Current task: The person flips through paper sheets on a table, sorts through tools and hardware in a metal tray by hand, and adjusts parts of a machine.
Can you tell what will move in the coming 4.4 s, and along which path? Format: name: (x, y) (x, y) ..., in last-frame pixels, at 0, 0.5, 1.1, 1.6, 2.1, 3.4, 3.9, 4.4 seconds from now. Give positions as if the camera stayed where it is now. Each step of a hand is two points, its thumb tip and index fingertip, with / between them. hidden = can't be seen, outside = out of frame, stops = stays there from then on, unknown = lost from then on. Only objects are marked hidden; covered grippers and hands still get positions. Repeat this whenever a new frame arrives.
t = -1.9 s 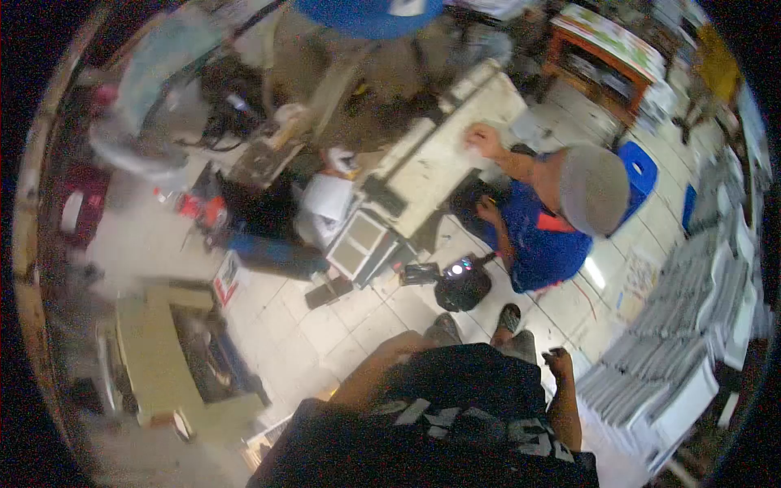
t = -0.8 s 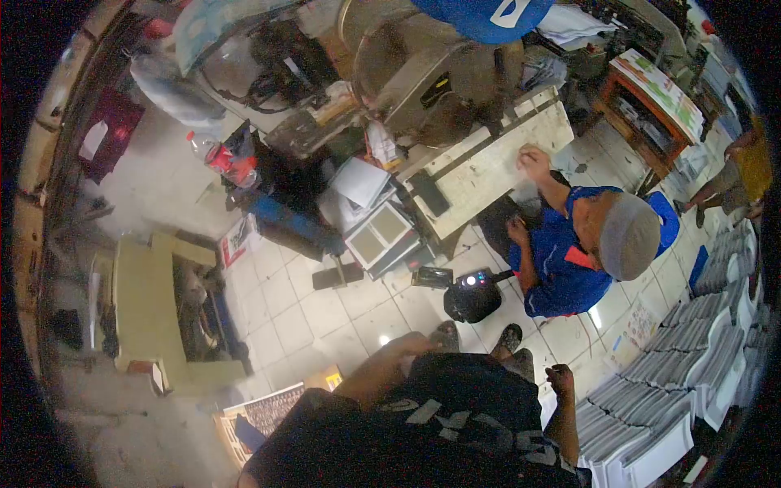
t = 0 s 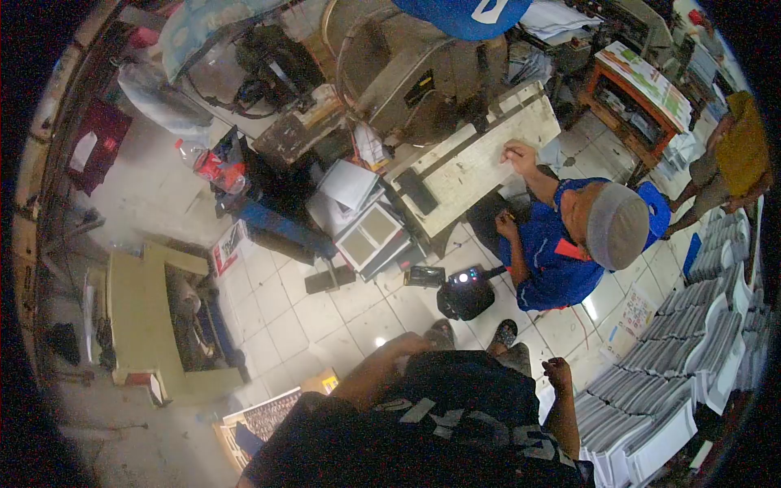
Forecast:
small dark metal rod: (548, 365) (543, 367) (543, 368) (542, 367) (540, 365) (542, 367) (558, 382) (557, 385)
left hand: (433, 349)/(427, 351) (433, 347)/(426, 351) (435, 347)/(418, 352) (434, 346)/(422, 351) (434, 342)/(419, 351) (431, 307)/(439, 317) (446, 228)/(471, 214) (467, 244)/(476, 216)
right hand: (542, 365)/(548, 361) (539, 365)/(544, 364) (538, 367)/(545, 366) (537, 366)/(543, 365) (535, 364)/(541, 362) (537, 367)/(544, 365) (554, 379)/(559, 381) (553, 383)/(559, 382)

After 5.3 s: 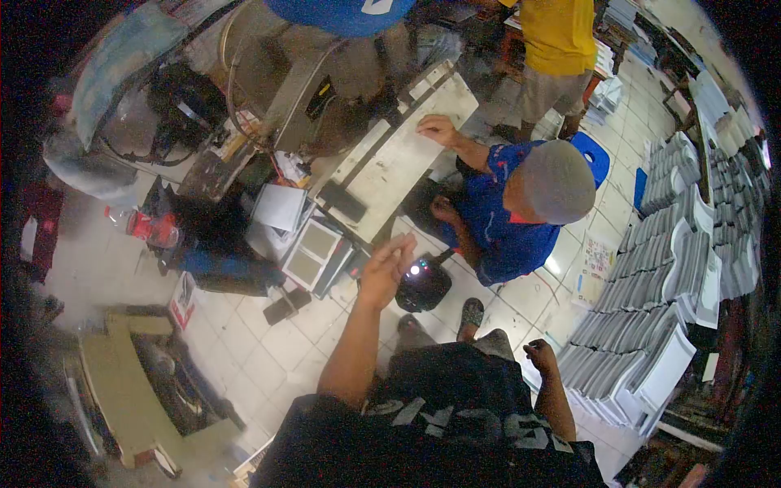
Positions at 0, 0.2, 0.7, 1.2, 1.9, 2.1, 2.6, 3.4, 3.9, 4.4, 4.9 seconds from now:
small dark metal rod: (528, 348) (528, 348) (524, 347) (521, 342) (516, 342) (515, 342) (508, 341) (551, 359) (542, 347) (539, 345) (540, 341)
left hand: (398, 253)/(402, 236) (397, 253)/(404, 240) (375, 274)/(382, 272) (359, 288)/(365, 285) (357, 291)/(362, 288) (353, 295)/(358, 292) (331, 325)/(336, 321) (402, 387)/(403, 384) (401, 388)/(403, 385) (393, 382)/(396, 380) (396, 377)/(400, 374)
right hand: (525, 347)/(530, 346) (524, 347)/(529, 346) (521, 346)/(527, 345) (515, 341)/(522, 339) (511, 342)/(518, 339) (510, 343)/(517, 339) (501, 343)/(508, 340) (546, 364)/(550, 359) (539, 349)/(541, 343) stops

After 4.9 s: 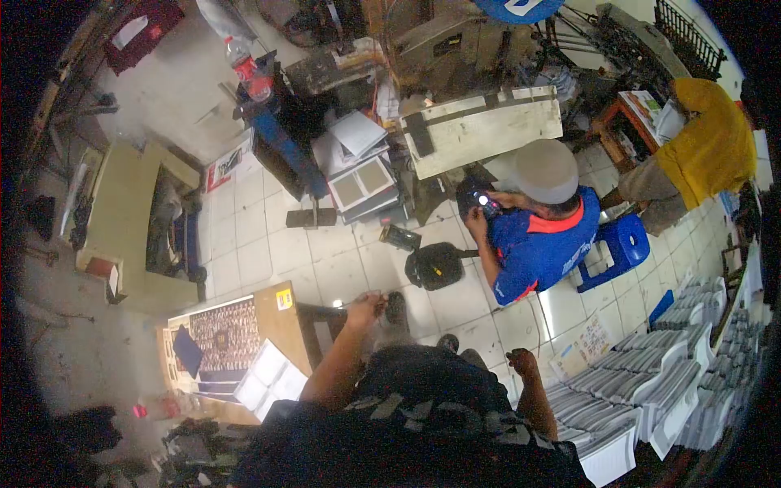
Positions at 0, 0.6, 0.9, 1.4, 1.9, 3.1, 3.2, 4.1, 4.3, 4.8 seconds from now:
small dark metal rod: (510, 355) (507, 357) (504, 360) (504, 360) (507, 361) (482, 317) (479, 315) (447, 335) (443, 336) (438, 344)
small metal fitting: hidden hidden hidden hidden hidden (391, 341) (403, 342) (436, 343) (432, 340) (429, 345)
left hand: (376, 292)/(380, 293) (379, 294)/(383, 293) (379, 297)/(381, 297) (379, 298)/(383, 298) (379, 302)/(382, 302) (385, 343)/(385, 329) (396, 345)/(394, 332) (429, 346)/(435, 336) (422, 344)/(428, 332) (419, 349)/(426, 340)
right hand: (505, 356)/(510, 359) (501, 359)/(506, 355) (501, 363)/(500, 359) (499, 365)/(501, 360) (501, 364)/(502, 358) (485, 307)/(488, 311) (484, 314)/(485, 313) (448, 348)/(450, 328) (448, 347)/(448, 328) (437, 354)/(445, 339)

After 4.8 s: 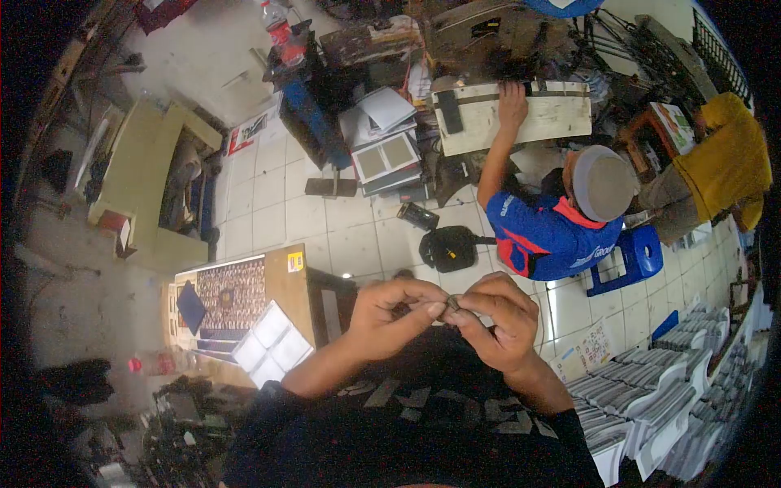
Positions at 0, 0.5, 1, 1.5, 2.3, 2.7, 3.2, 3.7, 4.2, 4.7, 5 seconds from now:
small dark metal rod: (454, 305) (451, 308) (449, 301) (445, 302) (489, 293) (503, 321) (510, 334) (514, 345) stops
left hand: (434, 309)/(442, 299) (434, 311)/(440, 299) (434, 307)/(440, 294) (432, 308)/(435, 294) outside unknown
right hand: (451, 317)/(462, 300) (449, 318)/(460, 305) (457, 312)/(459, 299) (451, 313)/(454, 300) (484, 296)/(487, 288) (498, 321)/(501, 321) (513, 341)/(516, 341) (512, 344)/(513, 344) (515, 336)/(516, 334) stops

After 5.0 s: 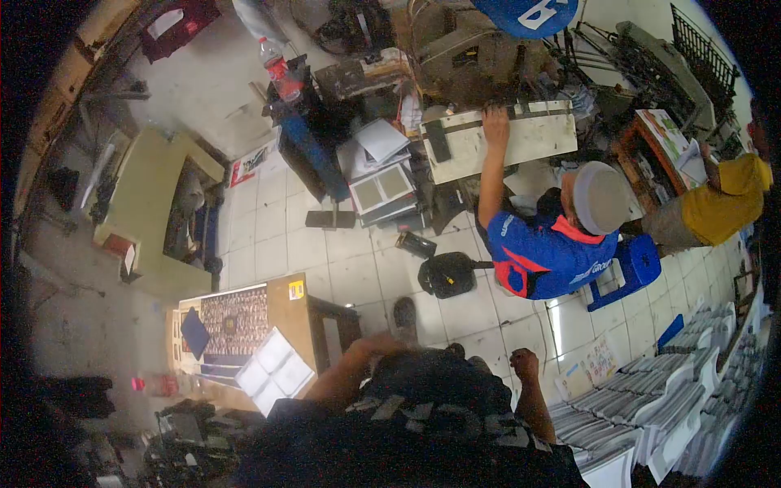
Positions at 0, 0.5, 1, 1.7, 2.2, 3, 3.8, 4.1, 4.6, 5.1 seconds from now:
small dark metal rod: (514, 357) (512, 362) (511, 365) (511, 363) (512, 362) (513, 364) (513, 364) (510, 367) (510, 363) (486, 330)
left hand: (407, 350)/(402, 347) (407, 344)/(410, 346) (404, 348)/(399, 351) (387, 348)/(386, 348) (386, 348)/(382, 348) (384, 357)/(385, 350) (383, 348)/(382, 345) (386, 351)/(382, 346) (387, 353)/(386, 357) (324, 321)/(318, 320)
right hand: (514, 357)/(514, 355) (511, 361)/(512, 357) (511, 366)/(509, 362) (509, 363)/(508, 360) (508, 366)/(508, 361) (511, 365)/(510, 362) (509, 364)/(510, 362) (507, 365)/(507, 362) (506, 361)/(505, 358) (483, 327)/(481, 324)

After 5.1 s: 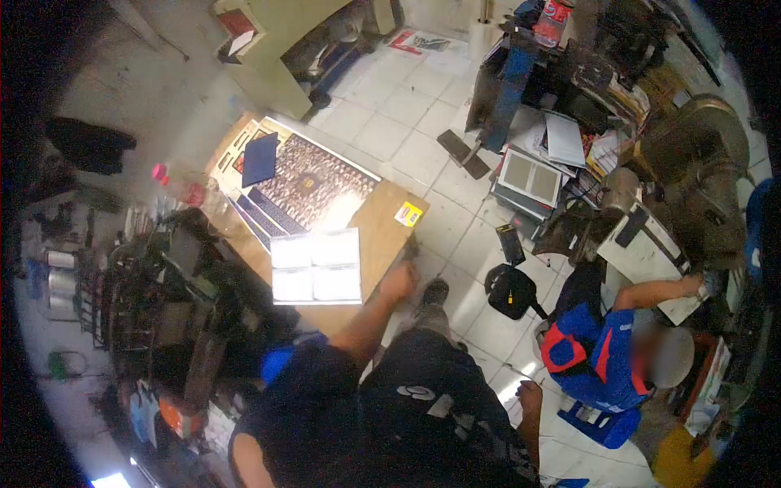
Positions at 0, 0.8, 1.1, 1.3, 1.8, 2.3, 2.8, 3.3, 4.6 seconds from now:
small dark metal rod: (520, 390) hidden hidden hidden hidden (501, 359) (463, 339) (461, 354) (454, 356)
left hand: (421, 278)/(413, 269) (342, 260)/(315, 253) (342, 258)/(317, 254) (343, 260)/(320, 253) (333, 288)/(309, 283) (319, 297)/(306, 293) (339, 297)/(333, 279) (336, 281)/(332, 274) (337, 278)/(336, 270)
right hand: (521, 387)/(520, 381) (511, 290)/(511, 290) (511, 293)/(510, 290) (518, 303)/(518, 298) (519, 344)/(517, 343) (500, 356)/(498, 352) (458, 342)/(461, 336) (460, 351)/(462, 346) (456, 353)/(459, 348)

